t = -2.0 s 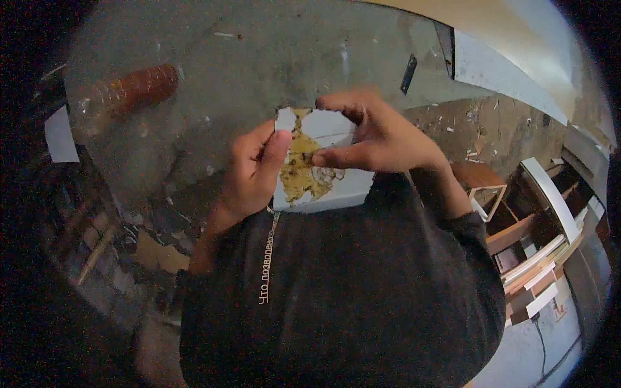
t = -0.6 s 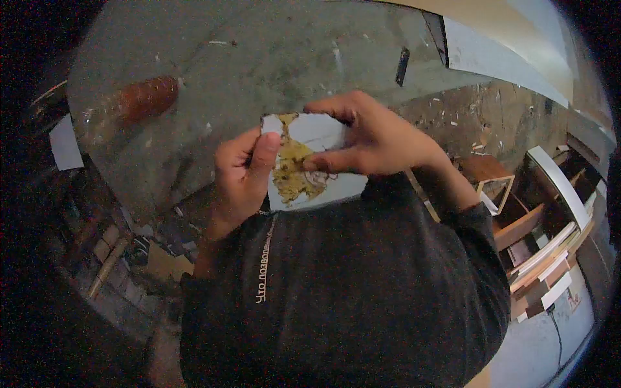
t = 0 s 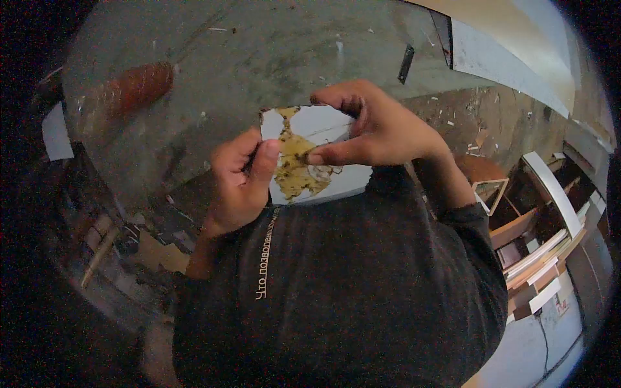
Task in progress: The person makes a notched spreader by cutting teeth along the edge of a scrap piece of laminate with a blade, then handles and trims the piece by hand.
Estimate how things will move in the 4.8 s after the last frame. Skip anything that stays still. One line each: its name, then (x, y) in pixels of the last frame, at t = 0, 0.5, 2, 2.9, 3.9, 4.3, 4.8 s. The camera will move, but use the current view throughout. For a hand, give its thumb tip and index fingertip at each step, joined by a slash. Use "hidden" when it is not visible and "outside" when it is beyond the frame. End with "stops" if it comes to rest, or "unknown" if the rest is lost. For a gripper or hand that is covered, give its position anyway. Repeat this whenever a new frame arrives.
white glue-stained notched laminate spreader: (315, 155) (304, 149) (304, 144) (303, 139) (299, 147) (302, 136) (291, 109)
left hand: (273, 144)/(279, 146) (269, 123)/(275, 134) (262, 137)/(274, 131) (144, 84)/(147, 87) (271, 86)/(260, 78) (274, 60)/(261, 72) (230, 40)/(248, 52)
right hand: (317, 163)/(321, 142) (307, 157)/(304, 131) (300, 142)/(298, 124) (302, 144)/(296, 116) (302, 147)/(294, 113) (307, 139)/(297, 99) (298, 125)/(298, 115)

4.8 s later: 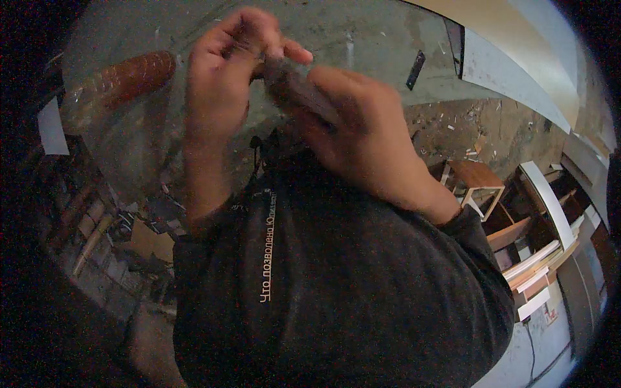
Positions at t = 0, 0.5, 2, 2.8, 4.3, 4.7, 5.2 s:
white glue-stained notched laminate spreader: (303, 99) (330, 122) (318, 134) (335, 144) (359, 122) (350, 116) (341, 115)
left hand: (242, 18)/(260, 33) (294, 91)/(293, 83) (277, 182)/(281, 175) (298, 215)/(303, 197) (299, 183)/(299, 184) (280, 143)/(278, 144) (309, 186)/(298, 180)
right hand: (308, 117)/(309, 106) (347, 142)/(347, 120) (369, 158)/(394, 166) (375, 172)/(387, 175) (393, 178)/(405, 180) (401, 170)/(412, 170) (387, 167)/(399, 172)

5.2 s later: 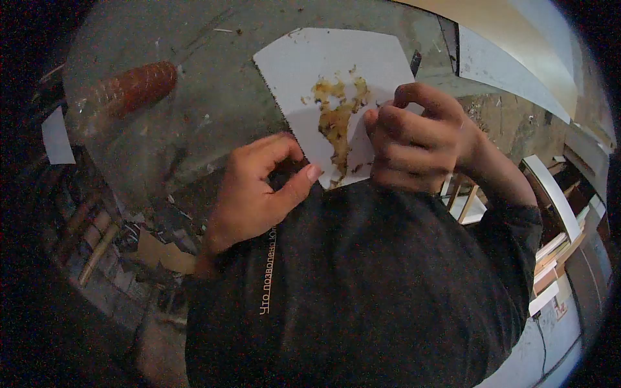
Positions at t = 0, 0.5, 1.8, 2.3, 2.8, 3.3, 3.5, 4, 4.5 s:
white glue-stained notched laminate spreader: (340, 100) (332, 118) (325, 58) (331, 70) (325, 78) (308, 92) (304, 77) (293, 71) (288, 58)
left hand: (312, 170)/(301, 165) (233, 117)/(228, 101) (244, 52)/(246, 39) (254, 81)/(252, 61) (282, 97)/(261, 93) (204, 83)/(255, 75) (174, 84)/(256, 48) (123, 89)/(230, 30) (140, 62)/(233, 27)
right hand: (387, 148)/(399, 150) (381, 151)/(394, 153) (360, 50)/(372, 35) (337, 61)/(382, 42) (312, 81)/(355, 8) (295, 129)/(355, 12) (270, 125)/(339, 1) (274, 113)/outside (259, 91)/outside

